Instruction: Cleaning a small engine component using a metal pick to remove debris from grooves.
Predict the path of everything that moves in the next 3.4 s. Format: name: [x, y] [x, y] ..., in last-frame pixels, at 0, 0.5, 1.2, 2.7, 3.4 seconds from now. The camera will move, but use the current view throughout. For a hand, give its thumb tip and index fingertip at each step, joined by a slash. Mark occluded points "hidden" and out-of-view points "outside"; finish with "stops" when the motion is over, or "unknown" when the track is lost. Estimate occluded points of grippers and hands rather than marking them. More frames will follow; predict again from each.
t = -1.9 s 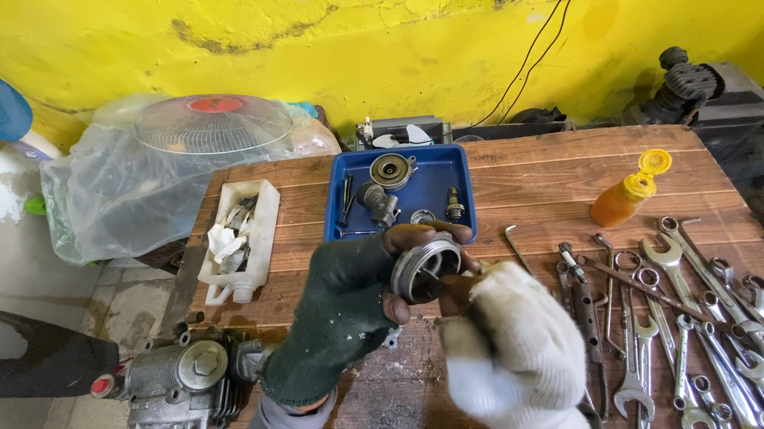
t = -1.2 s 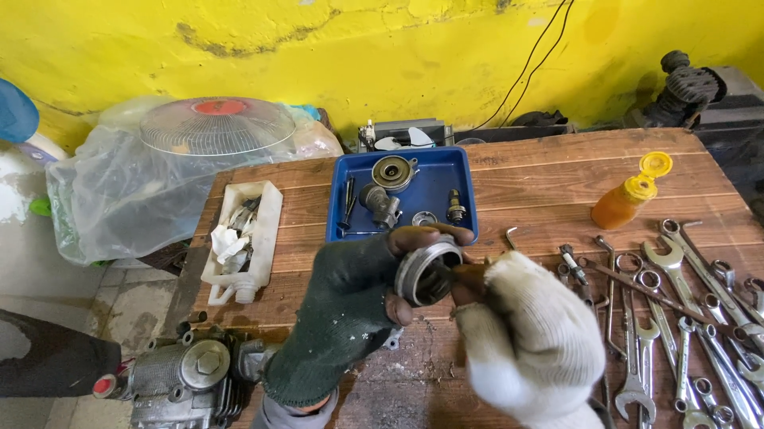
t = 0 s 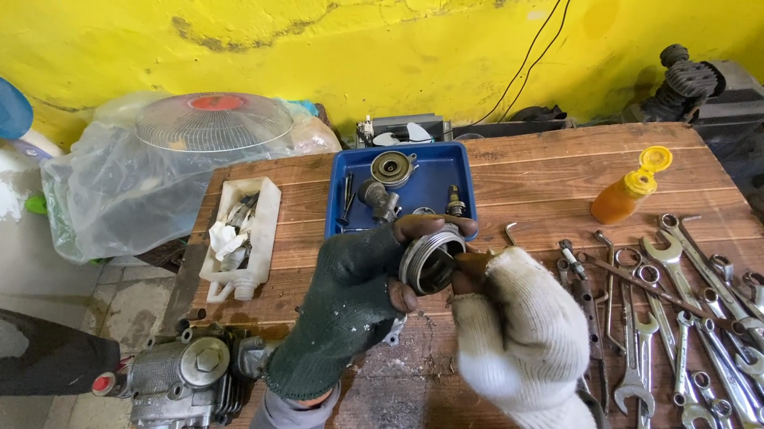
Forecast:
thin flat metal pick: [454, 257] [447, 253] [484, 244] [474, 256] [447, 256]
left hand: [418, 301]/[440, 227] [424, 282]/[448, 220] [421, 281]/[449, 220] [399, 266]/[433, 208] [403, 238]/[453, 226]
right hand: [473, 281]/[470, 272] [472, 273]/[471, 281] [512, 266]/[525, 235] [509, 281]/[503, 257] [476, 277]/[482, 282]

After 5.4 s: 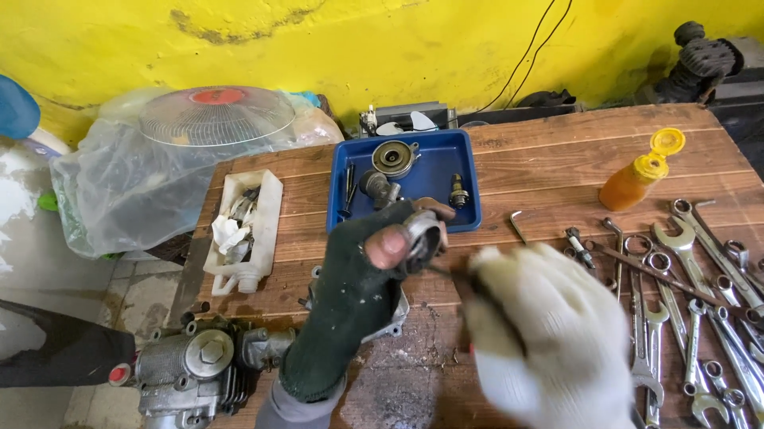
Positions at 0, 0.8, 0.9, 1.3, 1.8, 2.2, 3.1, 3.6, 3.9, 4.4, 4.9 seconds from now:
round threaded metal cap: [420, 241] [348, 216] [331, 220] [411, 244] [430, 249] [435, 251] [424, 241] [423, 244] stops
thin flat metal pick: [442, 272] [444, 305] [445, 310] [448, 260] hidden hidden [450, 250] [444, 251] [439, 250] stops
left hand: [397, 229]/[450, 228] [300, 214]/[377, 182] [305, 213]/[374, 196] [387, 223]/[450, 222] [419, 228]/[466, 228] [424, 238]/[467, 229] [401, 219]/[459, 224] [407, 218]/[461, 220] [406, 221]/[458, 220] stops

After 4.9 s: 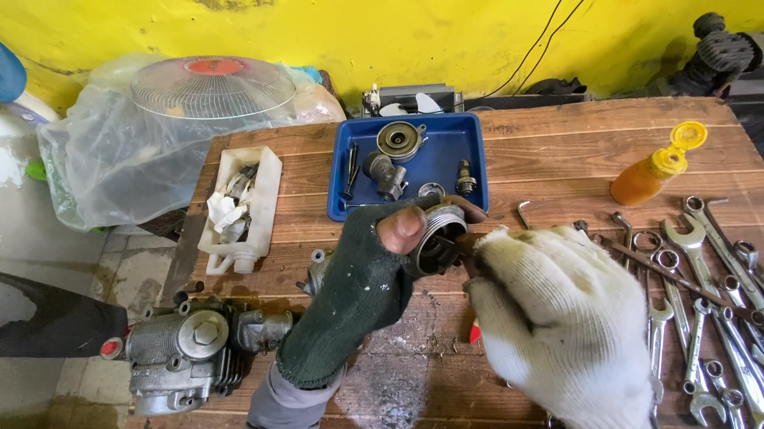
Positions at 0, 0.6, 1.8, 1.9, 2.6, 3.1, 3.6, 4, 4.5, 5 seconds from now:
round threaded metal cap: [439, 240] [440, 242] [436, 242] [438, 242] [440, 245] [439, 244] [423, 233] [432, 222] [426, 237] [414, 225]
thin flat metal pick: [451, 243] [452, 243] [449, 240] [448, 240] [453, 243] [445, 251] [439, 248] [434, 246] [428, 244] [464, 231]
left hand: [419, 211]/[475, 213] [419, 211]/[484, 223] [412, 206]/[481, 221] [411, 208]/[481, 224] [417, 210]/[479, 229] [429, 220]/[458, 246] [407, 200]/[461, 223] [419, 202]/[464, 225] [413, 210]/[451, 227] [390, 193]/[449, 197]
right hand: [486, 261]/[484, 259] [481, 265]/[483, 258] [480, 264]/[481, 259] [479, 263]/[481, 261] [489, 263]/[486, 272] [477, 273]/[462, 245] [447, 256]/[448, 264] [461, 244]/[450, 244] [462, 267]/[445, 237] [497, 247]/[499, 225]

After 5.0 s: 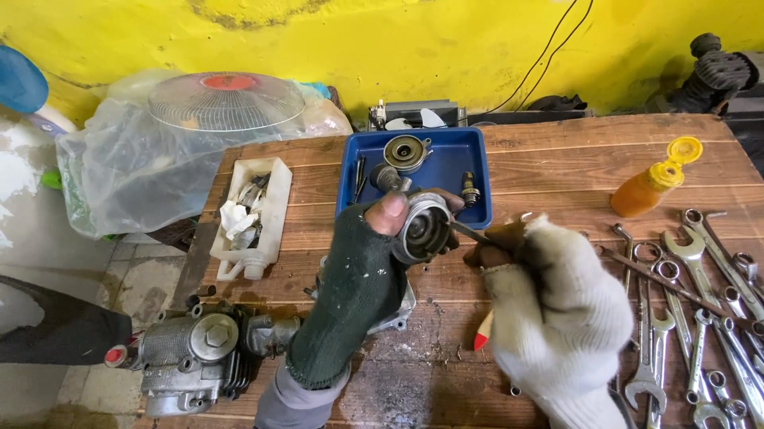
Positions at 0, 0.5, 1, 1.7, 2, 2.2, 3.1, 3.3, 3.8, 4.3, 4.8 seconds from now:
round threaded metal cap: [423, 228] [434, 219] [450, 224] [450, 238] [445, 237] [450, 246] [456, 330] [451, 323] [444, 258] [426, 247] [433, 241]
thin flat metal pick: [469, 234] [465, 227] hidden hidden hidden [459, 245] [540, 228] [530, 268] [499, 256] [479, 253] [468, 237]
left hand: [401, 196]/[455, 202] [409, 215]/[454, 165] [441, 230]/[467, 177] [444, 246]/[472, 210] [438, 244]/[467, 199] [439, 253]/[475, 210] [424, 367]/[490, 265] [415, 361]/[487, 263] [410, 268]/[465, 208] [391, 245]/[453, 206] [409, 246]/[449, 200]
right hand: [500, 249]/[502, 228] [495, 255]/[490, 237] [493, 239]/[477, 256] [491, 252]/[477, 257] [495, 249]/[472, 259] [496, 265]/[474, 246] [572, 252]/[573, 229] [570, 291]/[561, 257] [535, 280]/[534, 259] [522, 283]/[510, 253] [509, 267]/[509, 257]

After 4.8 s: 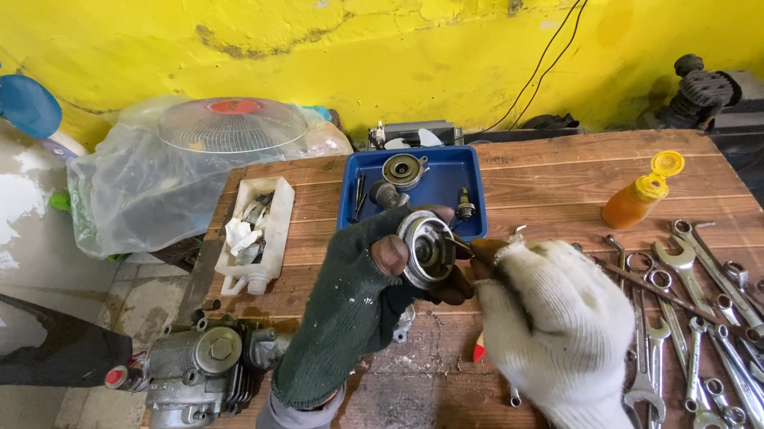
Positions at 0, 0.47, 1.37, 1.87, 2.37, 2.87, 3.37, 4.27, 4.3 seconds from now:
round threaded metal cap: [426, 249] [432, 250] [443, 253] [444, 253] [445, 250] [440, 250] [436, 253] [425, 258] [426, 261]
thin flat metal pick: [460, 245] [453, 240] [459, 246] [461, 244] [457, 240] [458, 247] [460, 254] [446, 259] [445, 264]
left hand: [403, 252]/[441, 212] [401, 236]/[450, 221] [435, 242]/[458, 237] [433, 230]/[464, 244] [436, 235]/[454, 249] [440, 256]/[457, 221] [440, 260]/[453, 221] [412, 252]/[458, 234] [411, 251]/[457, 235]
right hand: [499, 273]/[497, 263] [492, 263]/[492, 272] [486, 255]/[482, 266] [484, 248]/[482, 252] [480, 249]/[481, 254] [480, 261]/[479, 258] [484, 268]/[478, 258] [482, 274]/[479, 275] [479, 279]/[478, 277]

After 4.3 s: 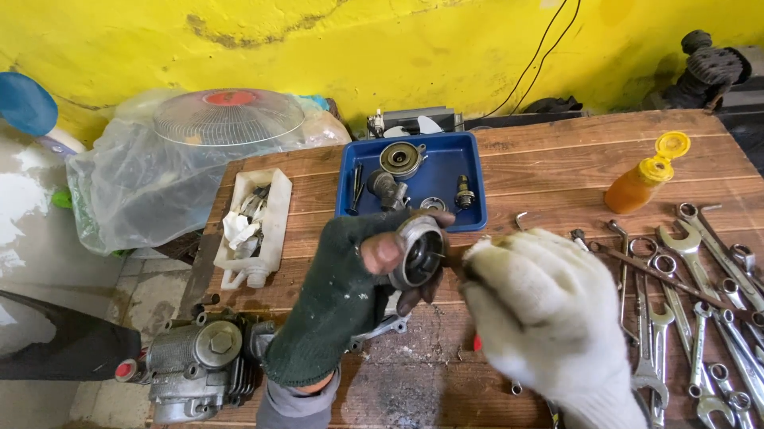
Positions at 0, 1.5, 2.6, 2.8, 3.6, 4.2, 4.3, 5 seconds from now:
round threaded metal cap: [418, 253] [411, 248] [409, 231] [412, 231] [416, 228] [413, 229] [419, 229] [423, 229]
thin flat metal pick: [439, 255] [436, 254] hidden hidden hidden [432, 226] [431, 228] [429, 240]
left hand: [400, 243]/[451, 225] [400, 265]/[431, 208] [380, 226]/[428, 194] [386, 228]/[432, 196] [392, 234]/[433, 203] [389, 221]/[437, 194] [399, 222]/[446, 198] [399, 223]/[444, 198]
right hand: [474, 270]/[472, 268] [472, 276]/[474, 269] [450, 263]/[447, 265] [456, 259]/[452, 260] [448, 274]/[442, 262] [461, 249]/[457, 252] [451, 248]/[448, 254] [459, 262]/[443, 237]

